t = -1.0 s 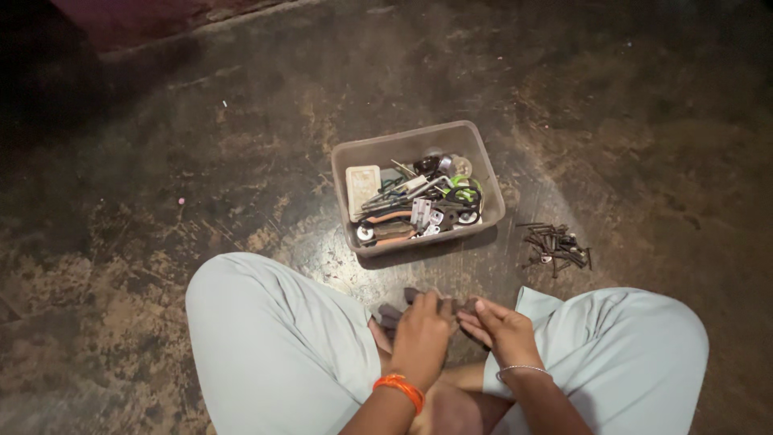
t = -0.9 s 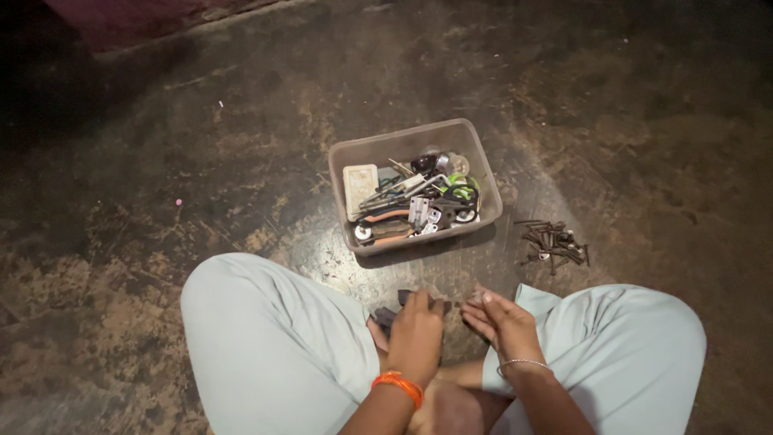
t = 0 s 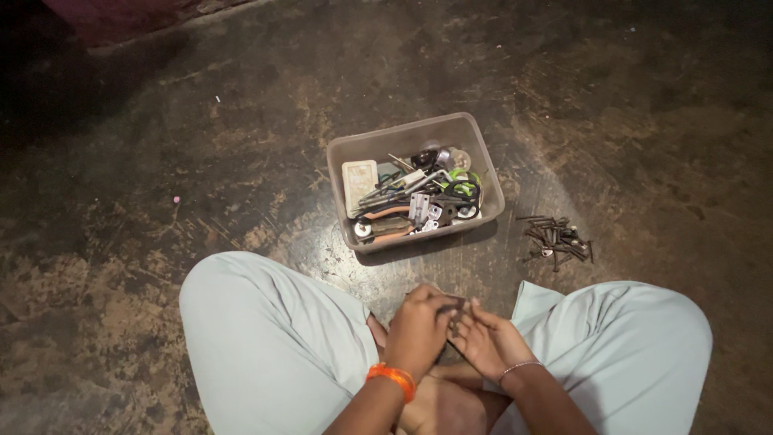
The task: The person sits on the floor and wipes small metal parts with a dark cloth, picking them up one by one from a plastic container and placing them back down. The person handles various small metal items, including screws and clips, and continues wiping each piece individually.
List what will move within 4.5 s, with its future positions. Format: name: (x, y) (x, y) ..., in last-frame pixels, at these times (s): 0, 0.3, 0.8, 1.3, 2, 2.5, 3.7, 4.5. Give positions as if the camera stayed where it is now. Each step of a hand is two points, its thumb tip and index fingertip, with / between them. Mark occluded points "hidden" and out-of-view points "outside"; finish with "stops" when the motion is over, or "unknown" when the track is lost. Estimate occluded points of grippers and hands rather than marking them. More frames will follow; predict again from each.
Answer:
dark cloth: (447, 309) (459, 324) (468, 344) (404, 285) (446, 292) (441, 305) (423, 284) (441, 304)
small silver metal clip: hidden hidden hidden (472, 306) (461, 304) (484, 283) hidden hidden
left hand: (450, 316)/(457, 306) (451, 322)/(459, 314) (467, 348)/(477, 339) (398, 278)/(398, 272) (440, 302)/(443, 285) (455, 342)/(467, 330) (427, 273)/(418, 265) (442, 280)/(453, 290)
right hand: (474, 304)/(460, 302) (485, 298)/(449, 296) (514, 288)/(490, 274) (476, 312)/(483, 299) (469, 313)/(468, 315) (492, 289)/(484, 291) (549, 241)/(564, 236) (460, 294)/(463, 290)

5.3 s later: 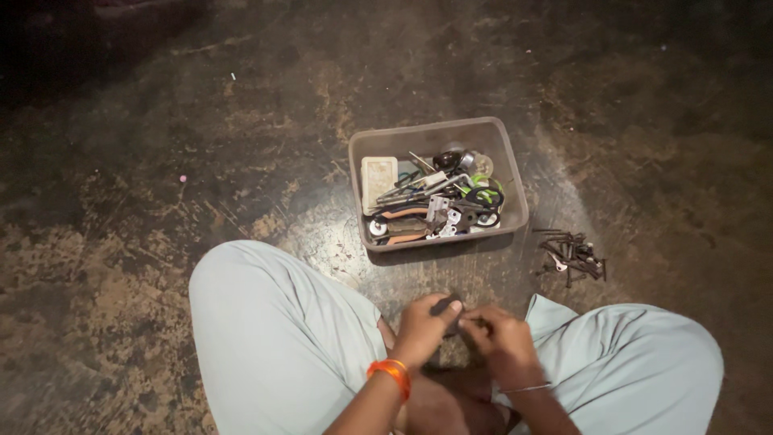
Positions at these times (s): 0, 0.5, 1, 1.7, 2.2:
dark cloth: (448, 314) (470, 332) (458, 320) (452, 327) (462, 343)
small dark metal screw: (461, 319) (486, 320) hidden hidden (470, 325)
left hand: (459, 305)/(455, 304) (481, 333)/(472, 324) (463, 310)/(457, 306) (462, 320)/(462, 313) (465, 323)/(470, 335)
right hand: (464, 325)/(466, 315) (504, 304)/(494, 300) (472, 333)/(472, 308) (475, 337)/(468, 310) (472, 332)/(476, 312)

